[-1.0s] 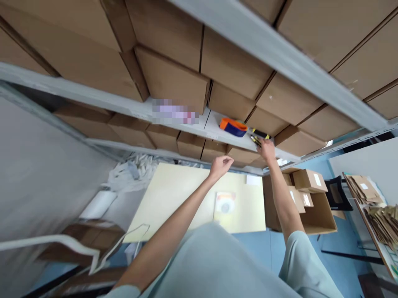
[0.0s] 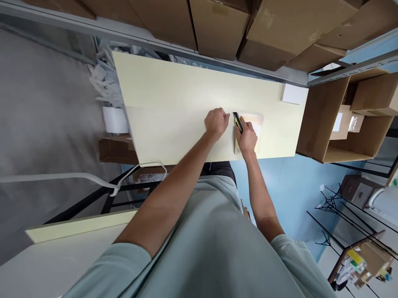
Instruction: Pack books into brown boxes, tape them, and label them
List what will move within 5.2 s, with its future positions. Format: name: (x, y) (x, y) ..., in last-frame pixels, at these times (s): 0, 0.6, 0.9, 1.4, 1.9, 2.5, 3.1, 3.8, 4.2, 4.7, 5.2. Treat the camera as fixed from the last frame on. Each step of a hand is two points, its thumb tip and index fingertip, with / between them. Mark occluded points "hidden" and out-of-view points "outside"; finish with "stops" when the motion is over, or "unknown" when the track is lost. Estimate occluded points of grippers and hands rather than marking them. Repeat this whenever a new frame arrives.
plastic-wrapped yellow book: (251, 131) (251, 131) (251, 131) (251, 131) (251, 131) (251, 131) (251, 131) (251, 131) (250, 132) (259, 136) (287, 137)
yellow and black utility knife: (238, 123) (237, 126) (237, 135) (236, 154) (248, 172) (370, 60) outside outside stops
left hand: (228, 114)/(226, 118) (228, 114)/(226, 117) (228, 114)/(226, 117) (229, 113)/(226, 116) (236, 115)/(230, 110) (350, 29)/(340, 47) (367, 18)/(360, 37) (235, 141)/(239, 145) (239, 134)/(240, 140) (241, 136)/(243, 140) (257, 139)/(247, 139)
right hand: (238, 127)/(240, 117) (239, 132)/(238, 121) (239, 141)/(238, 130) (238, 160)/(238, 149) (247, 176)/(249, 165) (361, 75)/(366, 52) outside (266, 130)/(266, 125) (257, 131)/(258, 132) (266, 132)/(263, 132) (302, 137)/(289, 131)

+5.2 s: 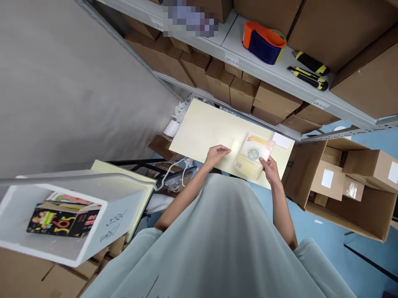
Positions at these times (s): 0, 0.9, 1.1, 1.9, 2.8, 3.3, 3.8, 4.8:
plastic-wrapped yellow book: (253, 156) (201, 138) (187, 133) (182, 116) (195, 122) (195, 116) stops
left hand: (232, 150)/(229, 151) (151, 86)/(153, 93) (159, 88)/(170, 98) (179, 134)/(188, 134) (182, 121)/(185, 116) (184, 115)/(184, 113) (160, 124)/(164, 123) outside
right hand: (260, 157)/(258, 156) (201, 139)/(209, 138) (183, 134)/(195, 135) (170, 120)/(180, 127) (194, 116)/(198, 122) unknown

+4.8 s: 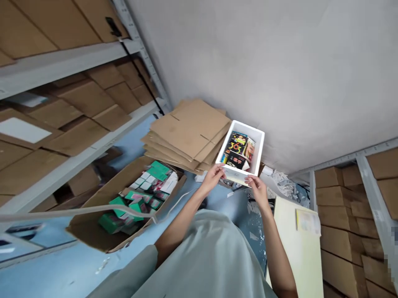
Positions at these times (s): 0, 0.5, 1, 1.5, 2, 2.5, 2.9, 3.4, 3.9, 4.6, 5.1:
brown cardboard box: (190, 127) (190, 127) (187, 126) (194, 111) (265, 152) (350, 283) outside outside outside outside outside
left hand: (226, 170)/(226, 166) (167, 148)/(172, 151) (161, 152)/(165, 154) (162, 141)/(168, 141) (235, 161)/(238, 160) (313, 219)/(308, 214) (338, 249)/(335, 241) (340, 255)/(342, 256) (346, 265)/(342, 259) (354, 272)/(357, 271) (343, 280)/(349, 281)
right hand: (249, 178)/(247, 177) (193, 151)/(198, 152) (185, 146)/(192, 149) (199, 131)/(207, 136) (270, 207)/(276, 207) outside outside outside outside outside outside

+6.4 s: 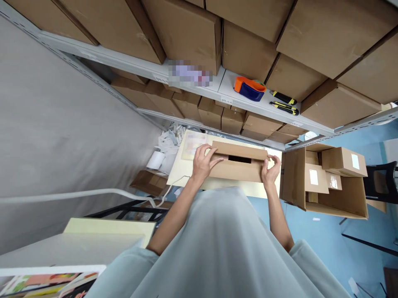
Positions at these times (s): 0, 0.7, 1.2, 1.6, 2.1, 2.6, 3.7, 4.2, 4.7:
brown cardboard box: (238, 161) (238, 162) (240, 163) (240, 164) (233, 165) (224, 159) stops
orange and blue tape dispenser: (250, 89) (250, 89) (250, 89) (250, 89) (250, 89) (250, 89) (246, 118) (255, 142) (241, 160)
left hand: (222, 157)/(218, 148) (217, 159)/(216, 153) (216, 160)/(217, 153) (216, 160)/(216, 153) (213, 158)/(215, 152) (230, 123)/(233, 121) (235, 136)/(235, 134) (237, 159)/(241, 156) (202, 164)/(203, 150)
right hand: (266, 159)/(266, 156) (260, 167)/(259, 163) (259, 165)/(258, 162) (258, 166)/(257, 163) (257, 167)/(255, 164) (254, 114)/(255, 105) (242, 130)/(241, 127) (242, 155)/(236, 147) (240, 172)/(243, 171)

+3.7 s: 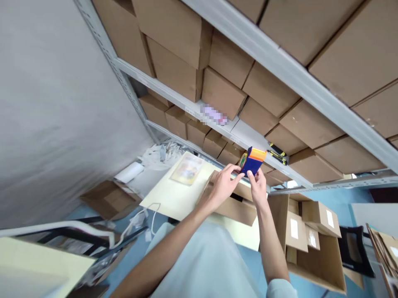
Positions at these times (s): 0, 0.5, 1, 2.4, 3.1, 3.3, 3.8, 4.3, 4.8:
orange and blue tape dispenser: (252, 161) (260, 183) (244, 195) (240, 208) (248, 207) (257, 201) (250, 194) (254, 191) (248, 198)
left hand: (241, 174)/(242, 172) (243, 194)/(246, 192) (225, 192)/(227, 181) (219, 206)/(226, 205) (196, 181)/(195, 183) (197, 180)/(194, 183) (197, 179)/(194, 182) (202, 180)/(198, 183) (201, 180)/(197, 182)
right hand: (249, 170)/(247, 167) (251, 191)/(243, 183) (241, 207)/(244, 206) (242, 217)/(241, 220) (246, 215)/(254, 216) (257, 205)/(261, 209) (251, 199)/(257, 205) (254, 196)/(258, 201) (248, 202)/(253, 206)

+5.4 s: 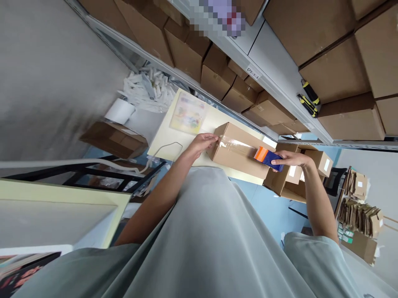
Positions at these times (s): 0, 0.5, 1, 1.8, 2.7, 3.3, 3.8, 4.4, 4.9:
brown cardboard box: (240, 150) (240, 150) (240, 150) (235, 150) (254, 166) (247, 159) (243, 153) (247, 156) (243, 154)
orange and blue tape dispenser: (269, 158) (269, 161) (295, 177) (271, 169) (284, 74) stops
left hand: (222, 138)/(216, 137) (226, 141)/(224, 138) (221, 139)/(218, 135) (217, 138)/(213, 134) (284, 116)/(297, 105) (224, 138)/(225, 124) (239, 147)/(223, 131) (241, 145)/(229, 127) (233, 147)/(220, 128)
right hand: (272, 165)/(272, 167) (274, 170)/(272, 170) (300, 181)/(296, 185) (271, 171)/(272, 171) (291, 88)/(290, 83) (288, 113)/(295, 102) (258, 156)/(272, 157) (267, 160)/(276, 155) (265, 159)/(273, 155)

